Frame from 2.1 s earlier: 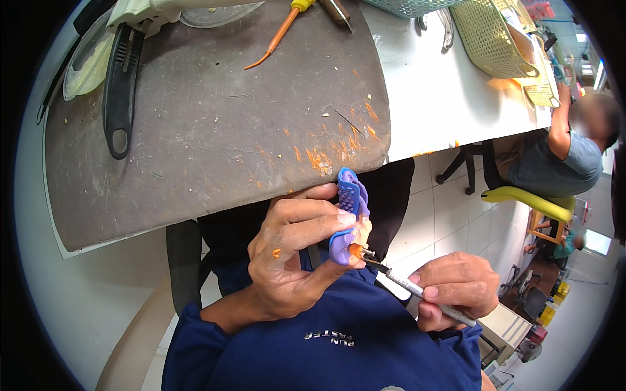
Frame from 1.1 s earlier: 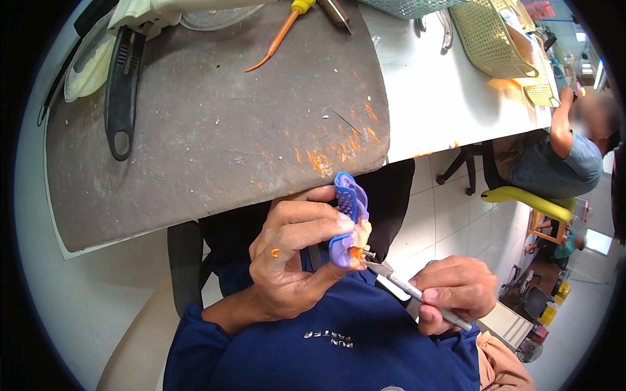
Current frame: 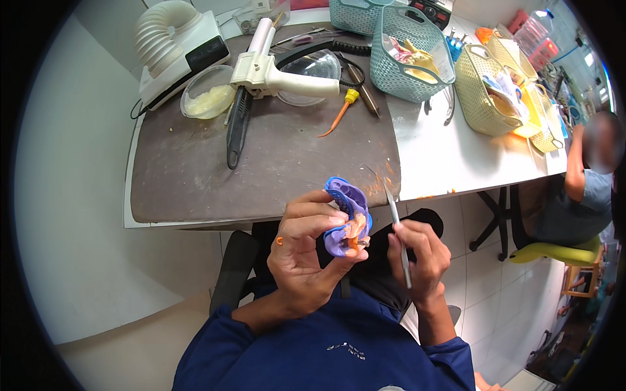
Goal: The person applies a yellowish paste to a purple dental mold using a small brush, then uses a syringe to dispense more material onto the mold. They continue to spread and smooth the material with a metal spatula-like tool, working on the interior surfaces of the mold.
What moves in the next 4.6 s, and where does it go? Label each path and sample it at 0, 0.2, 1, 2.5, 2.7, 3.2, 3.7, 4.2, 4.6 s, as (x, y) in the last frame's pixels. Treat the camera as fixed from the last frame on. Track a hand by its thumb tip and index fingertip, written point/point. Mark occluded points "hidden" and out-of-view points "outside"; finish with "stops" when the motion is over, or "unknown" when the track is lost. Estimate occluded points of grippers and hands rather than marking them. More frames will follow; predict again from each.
purple dental mold in blue tray: (349, 217) (358, 216) (365, 205) (311, 146) (311, 146) (310, 147) (313, 155) (312, 155) (337, 142)
metal spatula-like knife: (399, 237) (434, 261) (439, 239) (403, 262) (406, 240) (379, 242) (384, 243) (428, 257) (480, 229)
left hand: (366, 252)/(341, 220) (369, 254)/(346, 212) (333, 225)/(345, 186) (290, 136)/(307, 111) (289, 132)/(307, 110) (290, 146)/(313, 108) (303, 167)/(313, 115) (297, 168)/(306, 118) (321, 146)/(323, 102)
right hand: (402, 237)/(405, 234) (433, 266)/(430, 250) (394, 251)/(425, 244) (397, 260)/(403, 251) (407, 239)/(406, 234) (374, 249)/(383, 234) (381, 250)/(390, 243) (432, 256)/(432, 254) (485, 226)/(485, 229)

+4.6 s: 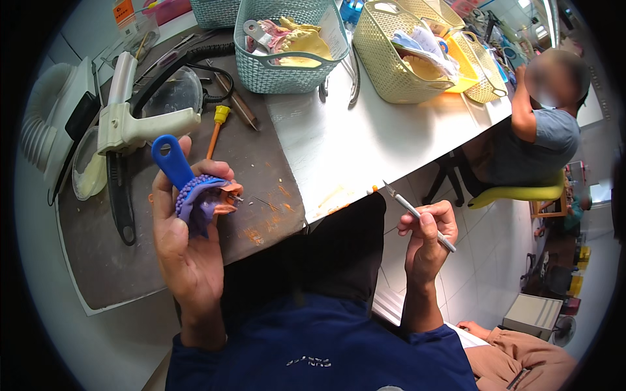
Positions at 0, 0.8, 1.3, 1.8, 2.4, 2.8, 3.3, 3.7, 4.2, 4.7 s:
metal spatula-like knife: (419, 216) (406, 219) (407, 220) (408, 222) (411, 220) (408, 220) (406, 218) (409, 212) (408, 219) (399, 219)
left hand: (175, 222)/(180, 145) (170, 219)/(180, 144) (172, 218)/(183, 146) (178, 211)/(189, 146) (174, 190)/(200, 148) (170, 190)/(199, 149) (172, 195)/(193, 151) (173, 195)/(191, 150) unknown
right hand: (425, 212)/(425, 214) (415, 213)/(413, 216) (401, 223)/(409, 216) (403, 223)/(410, 214) (408, 220)/(411, 210) (403, 222)/(408, 216) (402, 221)/(406, 213) (406, 216)/(409, 208) (404, 220)/(408, 212) (394, 222)/(401, 217)

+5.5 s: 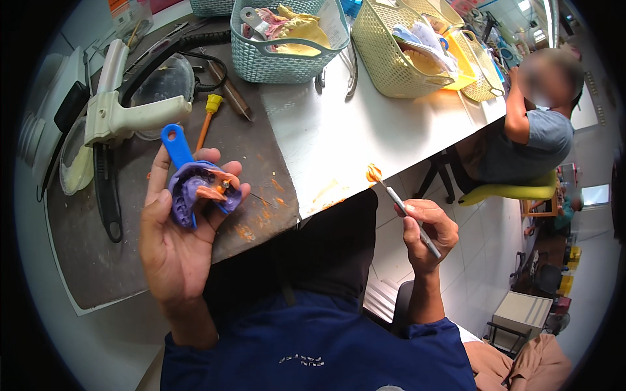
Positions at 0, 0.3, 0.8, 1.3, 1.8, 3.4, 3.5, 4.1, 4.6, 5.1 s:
metal spatula-like knife: (407, 213) (409, 210) (402, 216) (402, 214) (404, 211) (407, 212) (407, 213) (407, 215) (406, 213) (420, 192)
right hand: (407, 214)/(408, 205) (403, 214)/(407, 205) (395, 217)/(403, 211) (401, 215)/(407, 208) (401, 215)/(404, 207) (405, 213)/(407, 206) (404, 213)/(406, 207) (399, 216)/(406, 208) (400, 213)/(406, 205) (427, 189)/(426, 190)

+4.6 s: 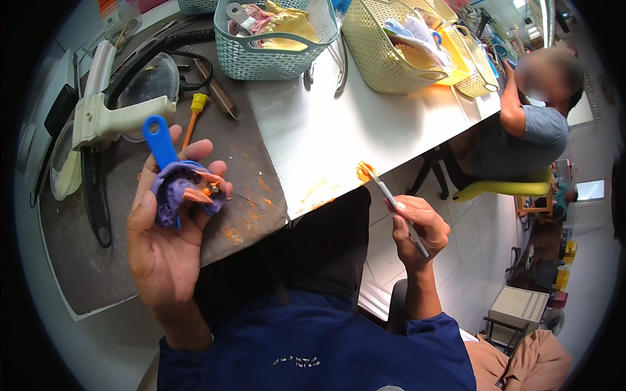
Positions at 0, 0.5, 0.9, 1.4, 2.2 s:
metal spatula-like knife: (399, 211) (413, 189) (412, 189) (409, 190) (409, 197)
right hand: (393, 211)/(398, 203) (420, 187)/(419, 188) (418, 185)/(419, 188) (415, 185)/(416, 189) (412, 190)/(413, 194)

